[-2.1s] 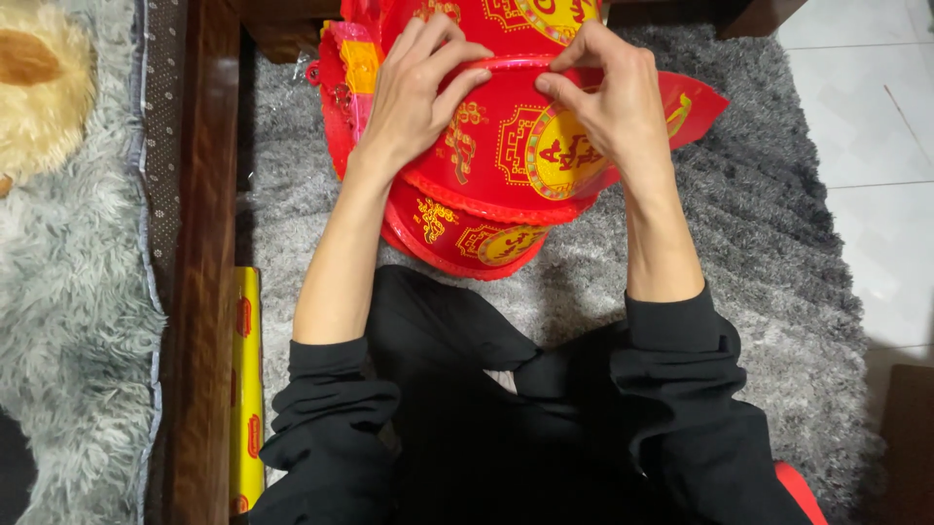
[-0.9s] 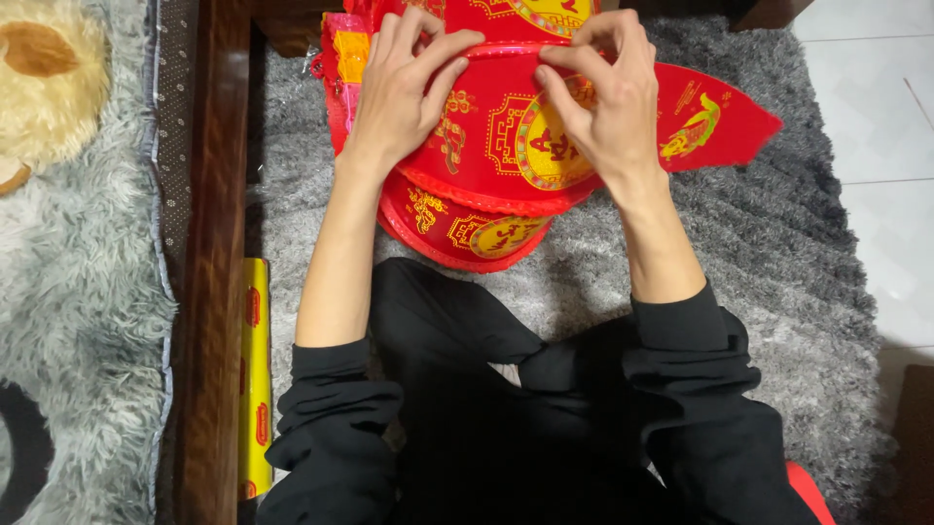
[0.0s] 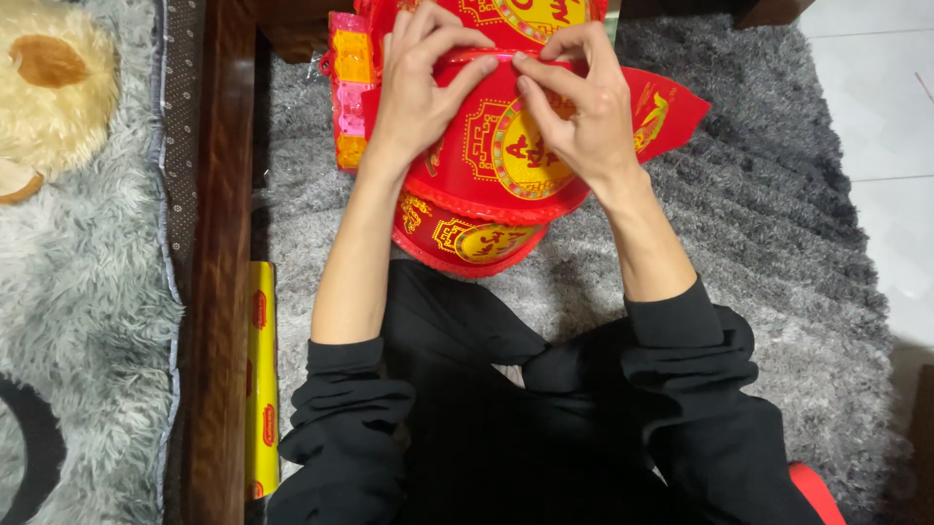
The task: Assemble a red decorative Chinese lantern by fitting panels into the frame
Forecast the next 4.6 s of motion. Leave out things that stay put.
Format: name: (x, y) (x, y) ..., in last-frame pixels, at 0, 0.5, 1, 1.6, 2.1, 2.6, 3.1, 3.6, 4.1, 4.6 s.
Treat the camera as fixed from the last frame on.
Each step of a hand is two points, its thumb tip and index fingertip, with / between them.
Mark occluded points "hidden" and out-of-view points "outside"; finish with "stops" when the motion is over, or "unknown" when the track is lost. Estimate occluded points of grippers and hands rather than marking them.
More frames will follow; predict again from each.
red lantern frame with fitted panels: (474, 120) (474, 120) (478, 120) (474, 121) (471, 122) (465, 122) (468, 124) (466, 121) (460, 117) (442, 123)
red lantern panel with gold medallion: (534, 146) (534, 142) (523, 142) (502, 143) (499, 140) (488, 141) (490, 146) (493, 147) (489, 148) (614, 223)
left hand: (496, 64)/(487, 50) (480, 69)/(471, 58) (465, 60)/(458, 50) (476, 59)/(474, 49) (467, 73)/(476, 40) (460, 69)/(464, 50) (482, 68)/(470, 69) (472, 93)/(476, 62) (472, 101)/(464, 48) (451, 89)/(451, 55)
right hand: (522, 83)/(516, 61) (560, 61)/(571, 51) (541, 89)/(568, 68) (524, 92)/(548, 75) (519, 90)/(548, 67) (514, 90)/(532, 69) (518, 86)/(528, 73) (525, 83)/(535, 63) (527, 88)/(534, 68) (625, 187)/(622, 182)

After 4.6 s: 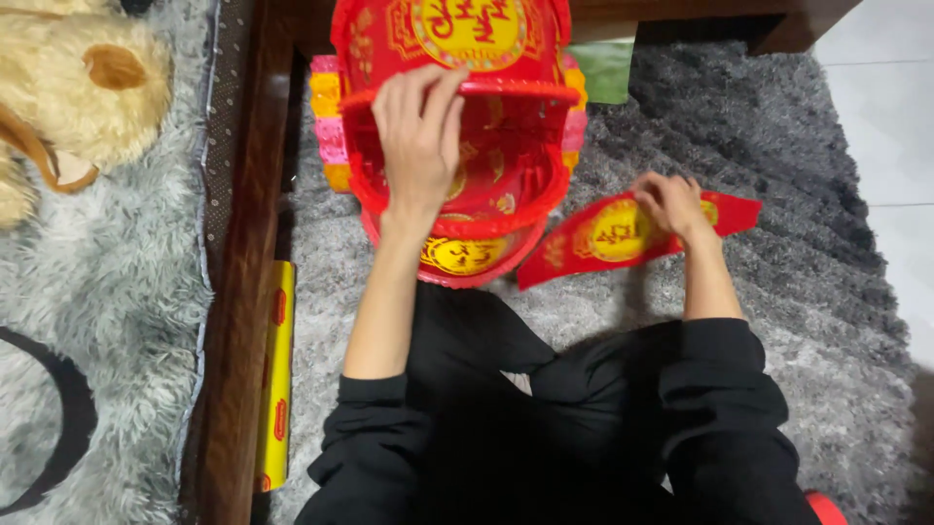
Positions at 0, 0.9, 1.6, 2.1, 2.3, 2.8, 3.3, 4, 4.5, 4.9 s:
red lantern frame with fitted panels: (452, 131) (440, 122) (484, 133) (458, 138) (468, 131) (471, 134) (471, 137) (470, 144) (473, 134) (457, 120)
red lantern panel with gold medallion: (625, 232) (571, 236) stops
left hand: (462, 100)/(461, 69) (509, 211)/(522, 188) (478, 242)/(434, 182) (429, 195)/(409, 158) (389, 161)/(388, 130) (354, 175)/(357, 148) (343, 185)/(350, 173) (341, 183)/(360, 178) (330, 175)/(351, 172) (327, 138)/(344, 165)
right hand: (636, 197)/(634, 192) (538, 37)/(553, 17) (597, 153)/(608, 150) (564, 203)/(565, 187) (504, 230)/(513, 204) (613, 175)/(599, 175) (580, 225)/(570, 227) (648, 144)/(644, 150) (654, 159)/(645, 169) (622, 212)/(607, 224)

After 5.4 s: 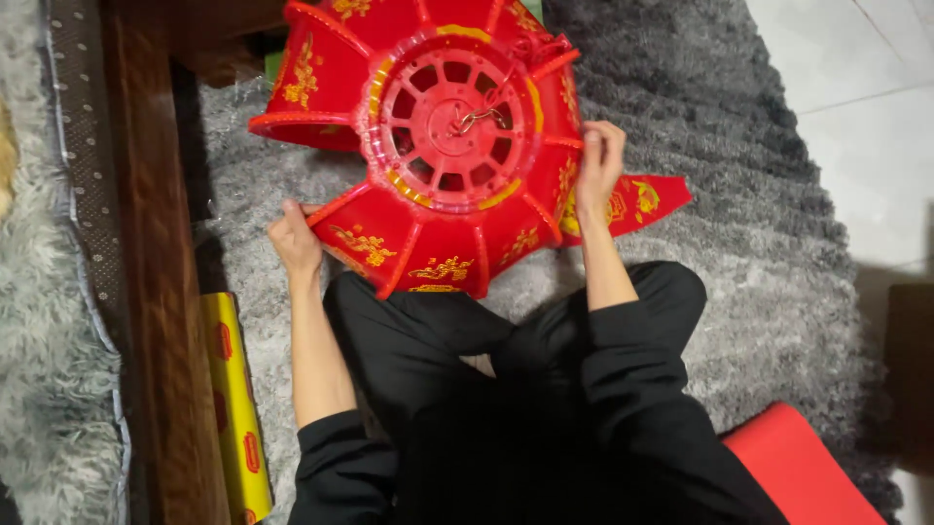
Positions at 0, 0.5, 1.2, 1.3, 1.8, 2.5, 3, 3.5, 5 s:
red lantern frame with fitted panels: (430, 134) (429, 146) (443, 149) (446, 148) (441, 135) (457, 129) (443, 150) (455, 140) (443, 140)
red lantern panel with gold medallion: (613, 207) (613, 207) (613, 207) (613, 207) (613, 207) (613, 207) (613, 207) (613, 207) (677, 176)
left hand: (288, 202)/(328, 210) (290, 205)/(330, 208) (339, 259)/(358, 245) (357, 251)/(378, 238) (364, 250)/(391, 248) (408, 223)/(402, 204) (493, 212)/(476, 194) (458, 200)/(377, 108) (409, 131)/(359, 59)
right hand: (593, 130)/(585, 126) (579, 158)/(571, 156) (487, 127)/(488, 115) (374, 184)/(374, 148) (290, 168)/(305, 161) (343, 115)/(350, 102) (445, 78)/(453, 59) (486, 84)/(495, 63) (698, 168)/(705, 171)

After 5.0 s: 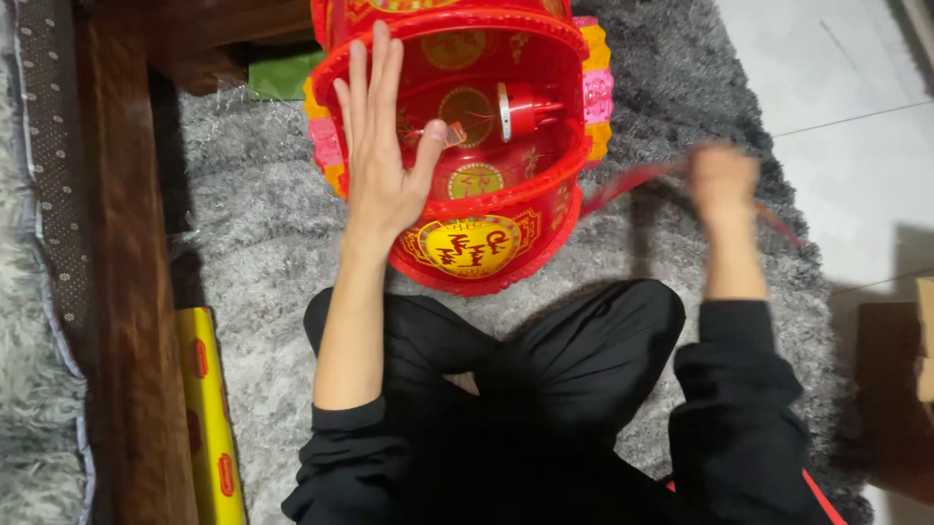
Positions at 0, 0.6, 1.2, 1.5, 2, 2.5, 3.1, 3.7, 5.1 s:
red lantern frame with fitted panels: (461, 134) (459, 142) (480, 132) stops
red lantern panel with gold medallion: (686, 178) (702, 84) (530, 111) (499, 151) (485, 162) (490, 157) (500, 155) (496, 158) (494, 164)
left hand: (442, 124)/(398, 45) (441, 163)/(421, 101) (448, 183)/(417, 141) (416, 207)/(392, 174) (409, 226)/(376, 183) (410, 232)/(385, 189) (417, 228)/(392, 185) (415, 227)/(393, 187) (478, 107)/(476, 70)
right hand: (702, 170)/(707, 174) (670, 140)/(659, 104) (555, 162)/(569, 118) (625, 173)/(646, 139) (602, 181)/(611, 156) (604, 178)/(612, 152) (609, 176)/(618, 152) (609, 177)/(616, 152) (610, 187)/(607, 164)

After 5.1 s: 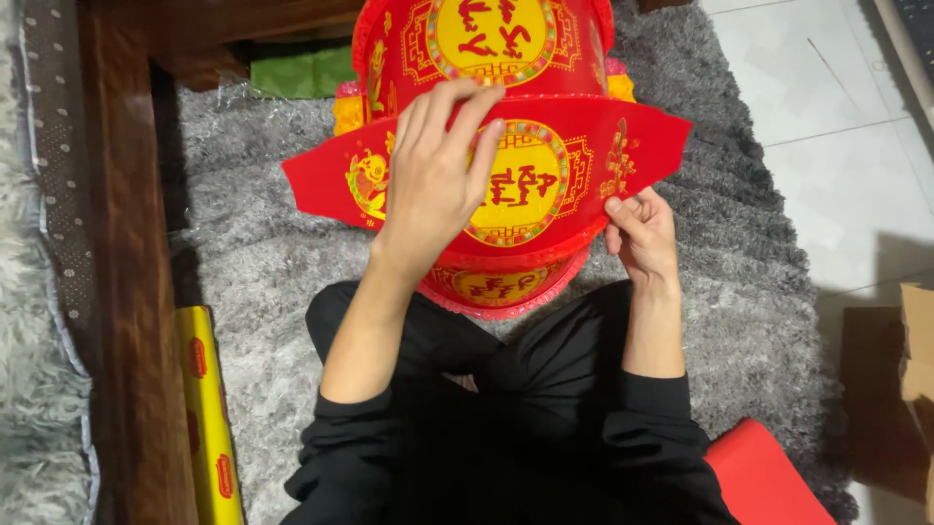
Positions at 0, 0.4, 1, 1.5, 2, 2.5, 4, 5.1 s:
red lantern frame with fitted panels: (485, 149) (484, 152) (486, 152) (485, 152) (482, 153) (484, 158) (478, 148) (532, 124)
red lantern panel with gold medallion: (506, 181) (507, 183) (511, 189) (508, 188) (503, 190) (508, 197) (524, 181) (607, 210)
left hand: (499, 127)/(499, 92) (495, 129)/(496, 92) (496, 135)/(496, 97) (492, 138)/(491, 85) (465, 115)/(455, 119) (471, 125)/(459, 128) (482, 265)/(422, 129) (567, 270)/(558, 130)
right hand: (613, 205)/(610, 183) (715, 177)/(765, 158) (549, 113)/(552, 104) (544, 119)/(546, 100) (548, 119)/(546, 104) (552, 125)/(558, 114) (574, 94)/(568, 77) (567, 273)/(572, 151)

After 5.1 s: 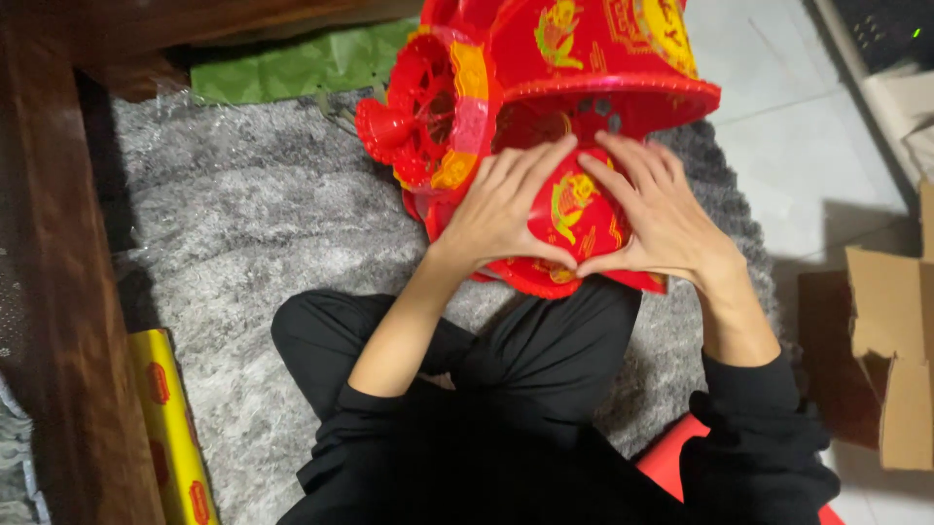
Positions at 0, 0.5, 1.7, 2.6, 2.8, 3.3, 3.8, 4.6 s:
red lantern panel with gold medallion: (620, 216) (619, 212) (629, 205) (647, 223) (698, 213) (753, 189) (756, 173) (732, 178)
left hand: (579, 277)/(570, 136) (552, 255)/(538, 131) (493, 177)/(478, 153) (505, 175)/(504, 180) (513, 183)/(507, 177) (513, 176)/(508, 160) (516, 179)/(504, 170) (513, 176)/(505, 179)
right hand: (580, 280)/(582, 156) (586, 270)/(584, 165) (588, 265)/(593, 141) (631, 271)/(621, 159) (655, 260)/(646, 165) (689, 240)/(670, 142) (675, 210)/(653, 118) (642, 221)/(625, 120)

